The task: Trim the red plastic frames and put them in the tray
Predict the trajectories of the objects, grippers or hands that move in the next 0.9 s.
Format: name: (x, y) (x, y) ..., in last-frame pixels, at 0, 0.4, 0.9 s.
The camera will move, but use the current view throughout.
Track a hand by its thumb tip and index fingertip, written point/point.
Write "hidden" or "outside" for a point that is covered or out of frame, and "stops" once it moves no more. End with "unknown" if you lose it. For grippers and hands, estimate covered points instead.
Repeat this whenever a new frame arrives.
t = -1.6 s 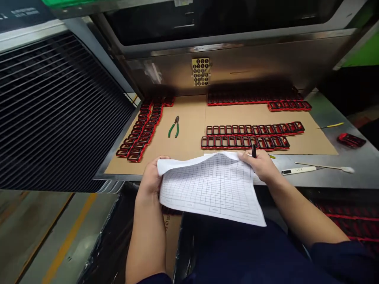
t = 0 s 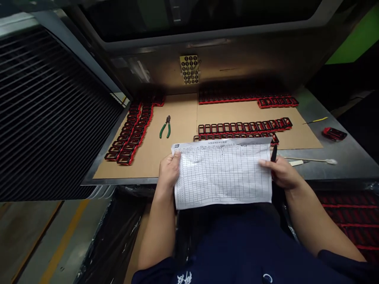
white printed paper form: (223, 173) (249, 163) (298, 173)
black pen: (274, 154) (284, 143) (269, 128)
left hand: (181, 148)/(184, 156) (191, 160)/(191, 154) (229, 174)/(210, 129)
right hand: (256, 160)/(252, 161) (260, 147)/(258, 152) (248, 180)/(248, 164)

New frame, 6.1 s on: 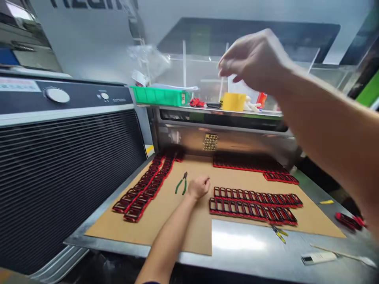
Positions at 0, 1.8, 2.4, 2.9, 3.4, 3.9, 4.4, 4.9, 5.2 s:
red and black plastic frame: (347, 222) (347, 222) (347, 222) (347, 222) (347, 222) (347, 222) (347, 222) (361, 235) (292, 275)
left hand: (211, 179)/(208, 176) (197, 183)/(202, 180) (197, 185)/(201, 182) (196, 182)/(201, 180) (198, 178)/(199, 176) (202, 193)/(198, 189) (207, 229)/(203, 224) (209, 232)/(205, 228) (296, 283)/(265, 251)

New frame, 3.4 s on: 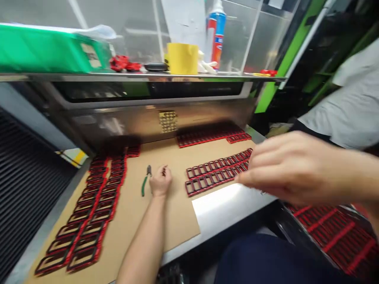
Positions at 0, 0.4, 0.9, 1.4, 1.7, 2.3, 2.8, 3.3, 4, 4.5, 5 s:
red and black plastic frame: (284, 158) (284, 158) (284, 158) (285, 160) (259, 212) (263, 239) (268, 235) (269, 246) (270, 250) (269, 253) (270, 254)
red and black plastic frame: hidden hidden hidden hidden hidden (253, 242) (260, 246) (261, 259) (263, 265) (263, 268) (263, 275)
left hand: (166, 168)/(167, 165) (175, 188)/(169, 184) (191, 213)/(187, 210) (194, 216)/(189, 214) (265, 217)/(241, 203) (254, 241)/(249, 226) (263, 233)/(258, 234) (280, 261)/(258, 243) (280, 266)/(255, 242) (278, 263)/(254, 244) (277, 274)/(254, 243)
right hand: (259, 184)/(257, 186) (262, 231)/(254, 232) (293, 167)/(288, 163) (288, 162)/(286, 158) (266, 212)/(259, 201) (273, 268)/(249, 225) (279, 261)/(252, 220) (283, 274)/(253, 228) (285, 281)/(253, 232) (285, 282)/(253, 235) (274, 243)/(269, 252)

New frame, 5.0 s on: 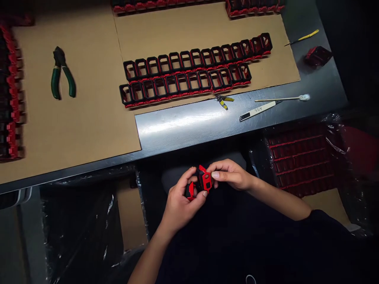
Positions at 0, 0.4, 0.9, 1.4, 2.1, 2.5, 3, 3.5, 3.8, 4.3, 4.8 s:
red and black plastic frame: (205, 179) (203, 178) (202, 178) (198, 178) (200, 183) (203, 184) (206, 184) (207, 189) (205, 190) (205, 186) (205, 182)
red and black plastic frame: (191, 190) (191, 191) (189, 190) (187, 188) (189, 192) (192, 193) (198, 194) (197, 202) (196, 200) (195, 193) (193, 189)
left hand: (205, 191)/(196, 167) (202, 191)/(200, 172) (198, 187)/(199, 170) (205, 193)/(190, 164) (208, 198)/(193, 169) (209, 194)/(187, 167) (207, 188)/(191, 182) (210, 195)/(189, 196) (220, 210)/(183, 184) (220, 205)/(190, 167) (219, 201)/(191, 163)
right hand: (210, 175)/(205, 178) (211, 176)/(207, 182) (208, 187)/(205, 184) (206, 192)/(204, 191) (211, 193)/(207, 187) (206, 181)/(203, 179) (209, 196)/(207, 187) (216, 191)/(207, 186) (212, 178)/(200, 183) (205, 174)/(197, 180) (209, 176)/(199, 179)

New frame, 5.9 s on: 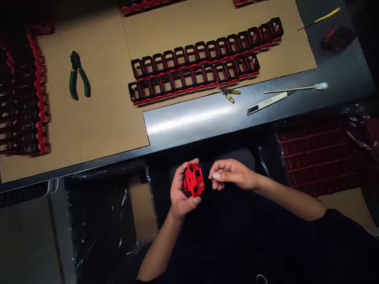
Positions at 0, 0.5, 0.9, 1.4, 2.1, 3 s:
red and black plastic frame: (195, 179) (197, 180) (201, 181) (203, 181) (206, 179) (215, 202)
red and black plastic frame: (186, 185) (187, 187) (193, 189) (194, 190) (196, 188) (201, 204)
small yellow-handled snips: (230, 94) (230, 94) (230, 94) (230, 94) (221, 104) (210, 175)
left hand: (200, 200)/(190, 164) (202, 199)/(190, 168) (208, 195)/(193, 167) (210, 192)/(196, 167) (210, 189)/(199, 165) (217, 219)/(215, 183)
right hand: (212, 175)/(211, 180) (204, 188)/(207, 186) (202, 184)/(207, 184) (231, 113)/(234, 105) (222, 105)/(223, 106) (216, 174)/(220, 171)

